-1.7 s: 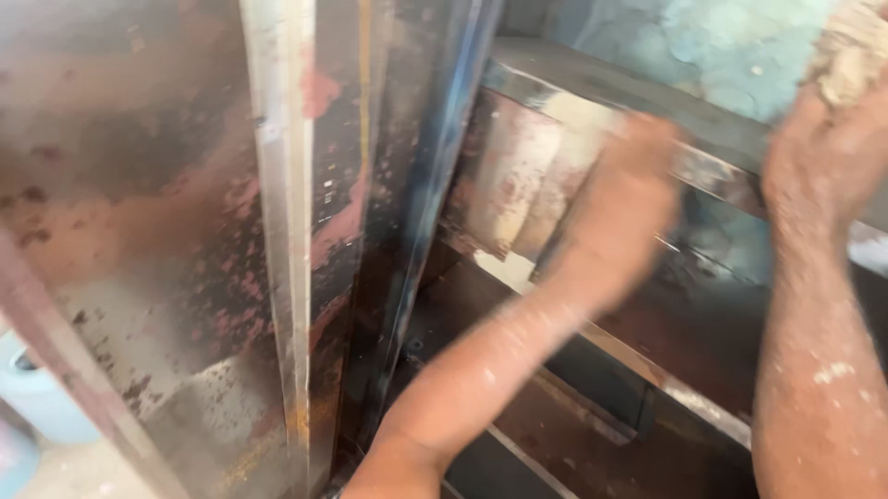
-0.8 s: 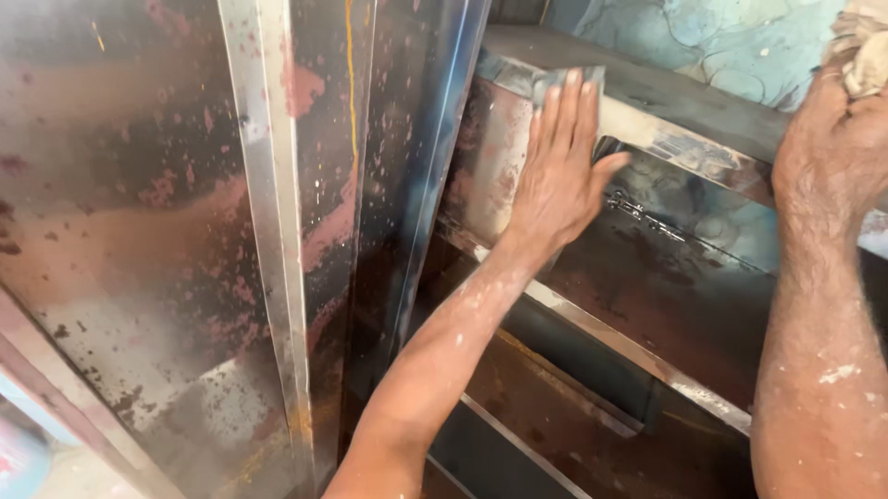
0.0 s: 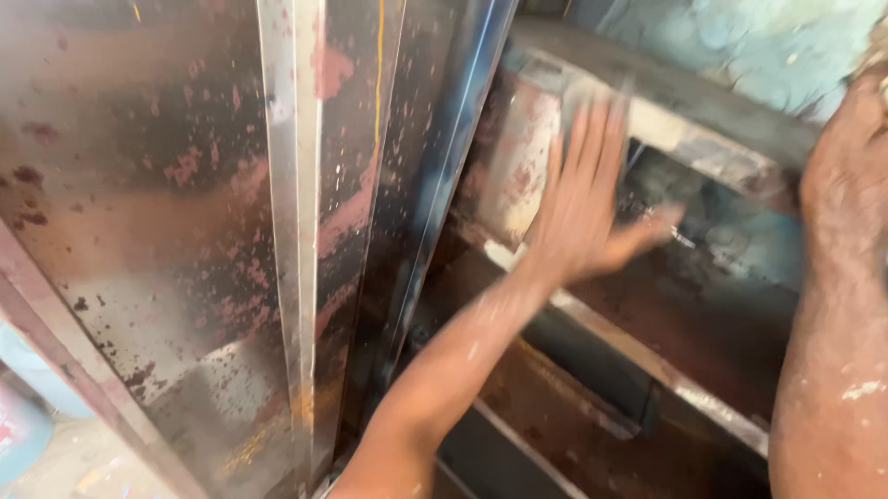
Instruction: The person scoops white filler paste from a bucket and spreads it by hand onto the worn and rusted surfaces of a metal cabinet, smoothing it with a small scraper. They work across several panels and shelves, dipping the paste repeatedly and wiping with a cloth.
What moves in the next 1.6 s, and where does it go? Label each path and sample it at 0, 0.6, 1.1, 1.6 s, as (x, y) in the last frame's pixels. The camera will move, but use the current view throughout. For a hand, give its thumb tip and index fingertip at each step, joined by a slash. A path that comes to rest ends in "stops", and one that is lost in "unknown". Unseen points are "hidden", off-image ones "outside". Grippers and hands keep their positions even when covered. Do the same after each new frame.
dark grey sandpaper piece: (594, 100) (631, 67) (638, 64) (647, 108)
left hand: (675, 217)/(607, 108) (701, 228)/(644, 85) (697, 222)/(649, 74) (697, 233)/(656, 77)

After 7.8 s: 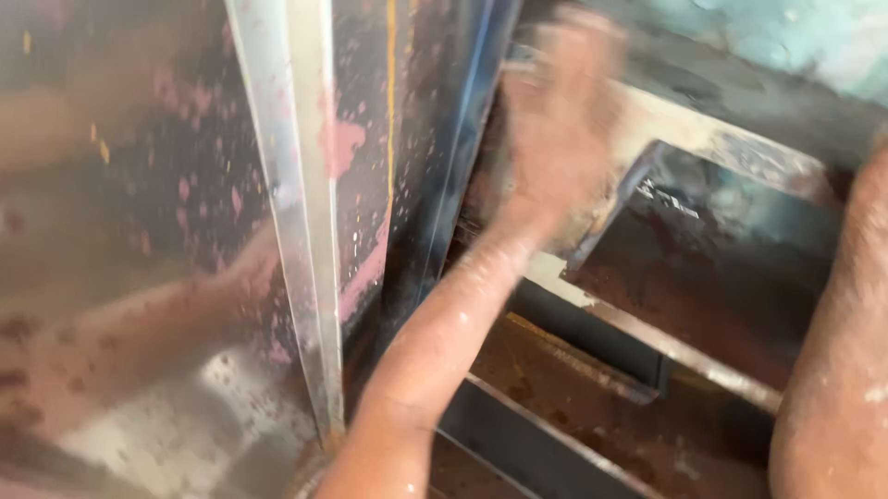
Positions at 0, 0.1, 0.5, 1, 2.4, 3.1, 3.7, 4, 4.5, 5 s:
dark grey sandpaper piece: hidden (554, 32) (557, 119) (506, 234) (574, 164) (585, 160) (590, 167) (619, 127) (660, 139) (642, 143)
crumpled beige cloth: hidden hidden (857, 181) (565, 180) (579, 353) (584, 356) (585, 368) (586, 375) (628, 405) (615, 396)
left hand: (650, 119)/(630, 42) (636, 102)/(600, 29) (612, 171)/(592, 112) (533, 261)/(493, 205) (606, 218)/(598, 153) (613, 211)/(612, 151) (624, 207)/(619, 141) (635, 181)/(675, 124) (662, 204)/(696, 140) (654, 204)/(701, 144)

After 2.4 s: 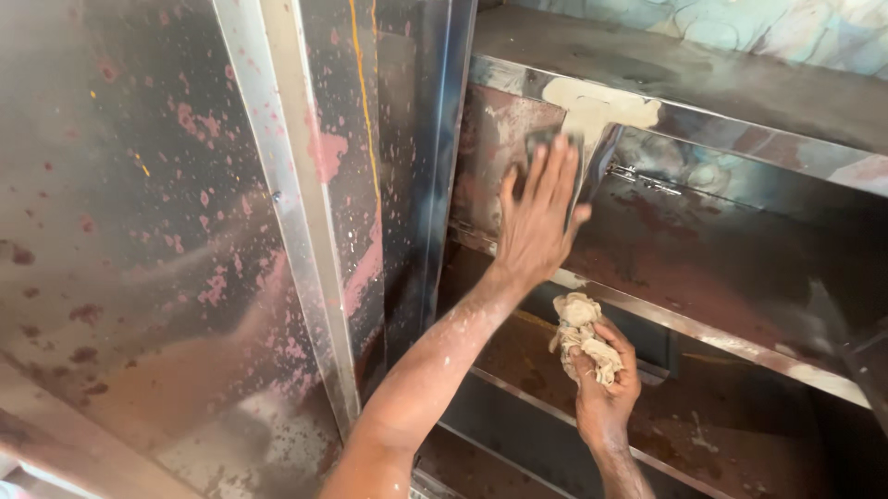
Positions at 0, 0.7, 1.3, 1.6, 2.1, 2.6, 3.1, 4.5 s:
dark grey sandpaper piece: (552, 157) (561, 151) (567, 157) (589, 117) (627, 123) (611, 129) (603, 140) (519, 255)
crumpled beige cloth: (583, 337) (588, 339) (591, 352) (592, 358) (637, 383) (623, 375) (691, 302) (696, 246)
left hand: (589, 203)/(572, 144) (594, 196)/(585, 140) (604, 191)/(589, 130) (612, 166)/(639, 108) (640, 184)/(659, 119) (632, 184)/(664, 123) (568, 189)/(592, 129) (564, 266)/(525, 230)
right hand: (576, 354)/(597, 328) (579, 352)/(600, 326) (585, 365)/(604, 338) (585, 369)/(602, 339) (630, 392)/(652, 364) (619, 386)/(638, 356) (700, 319)/(726, 272) (678, 279)/(682, 250)

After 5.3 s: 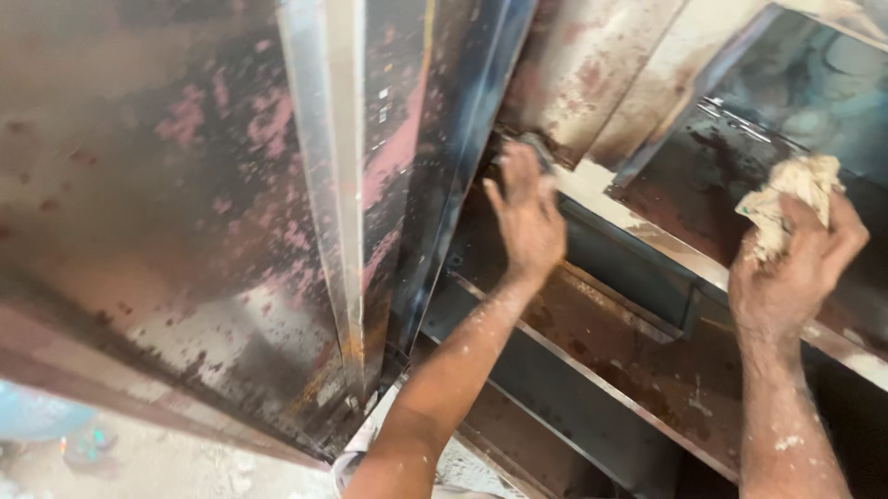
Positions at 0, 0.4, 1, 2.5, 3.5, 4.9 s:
dark grey sandpaper piece: (527, 154) (514, 161) (634, 264) (604, 197) (558, 157) (631, 272)
left hand: (566, 197)/(542, 159) (547, 232)/(557, 175) (632, 291)/(635, 253) (616, 222)/(609, 159) (569, 201)/(563, 149) (607, 297)/(610, 254)

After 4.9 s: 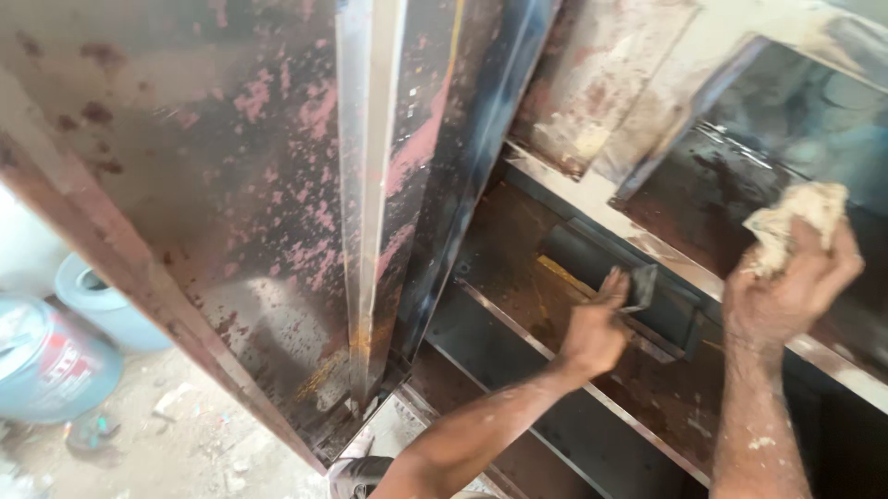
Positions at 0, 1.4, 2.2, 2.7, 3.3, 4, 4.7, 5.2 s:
dark grey sandpaper piece: (635, 287) (569, 325) (651, 402) (649, 393) (665, 284) hidden hidden hidden
crumpled beige cloth: (796, 222) (565, 285) (600, 223) (658, 194) (810, 165) (816, 171) (803, 171) (793, 171)
left hand: (611, 311)/(616, 268) (545, 285)/(569, 265) (601, 263)/(627, 251) (642, 230)/(680, 229) (739, 179)/(790, 190) (740, 186)/(794, 189) (729, 184)/(783, 194) (719, 187)/(769, 200)
right hand: (769, 251)/(793, 224) (537, 336)/(565, 296) (646, 417)/(685, 394) (617, 370)/(673, 381) (595, 256)/(648, 254) (586, 263)/(641, 249) (576, 265)/(613, 246) (589, 263)/(609, 247)

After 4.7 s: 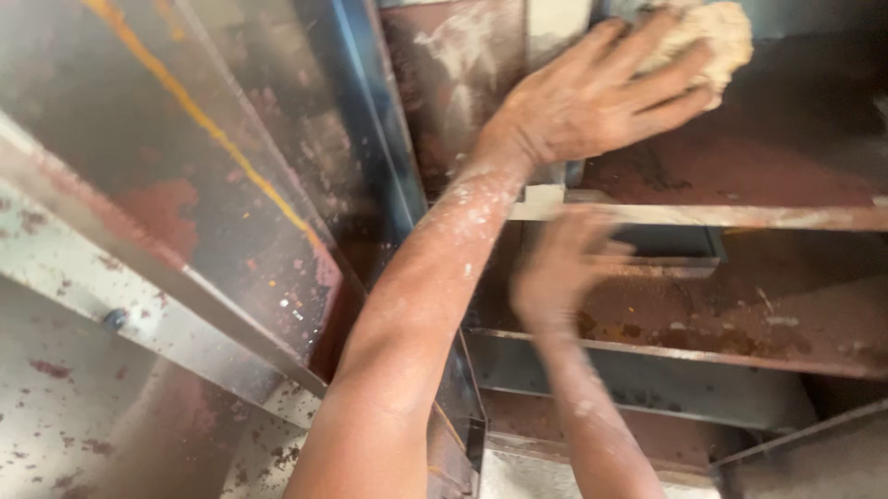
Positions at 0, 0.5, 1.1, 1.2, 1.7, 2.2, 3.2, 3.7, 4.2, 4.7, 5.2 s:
dark grey sandpaper piece: hidden hidden (709, 252) (671, 232) (531, 222) (556, 202) (562, 211) (603, 207) (638, 214) (655, 233) (549, 221)
crumpled beige cloth: (702, 49) (692, 54) (693, 52) (690, 49) (684, 50) (703, 44) (682, 51) (679, 59) (682, 62) (698, 68) (690, 74)
left hand: (641, 101)/(698, 81) (634, 109)/(689, 95) (643, 103)/(694, 85) (643, 103)/(694, 84) (634, 108)/(690, 89) (642, 109)/(696, 82) (632, 107)/(682, 82) (627, 113)/(678, 90) (632, 119)/(683, 98) stops
right hand: (555, 246)/(575, 208) (564, 238)/(572, 213) (711, 246)/(720, 223) (676, 227)/(653, 205) (608, 217)/(544, 190) (519, 219)/(578, 182) (525, 246)/(562, 203) (567, 248)/(590, 187) (581, 249)/(611, 207) (569, 252)/(612, 215) (547, 249)/(563, 214)

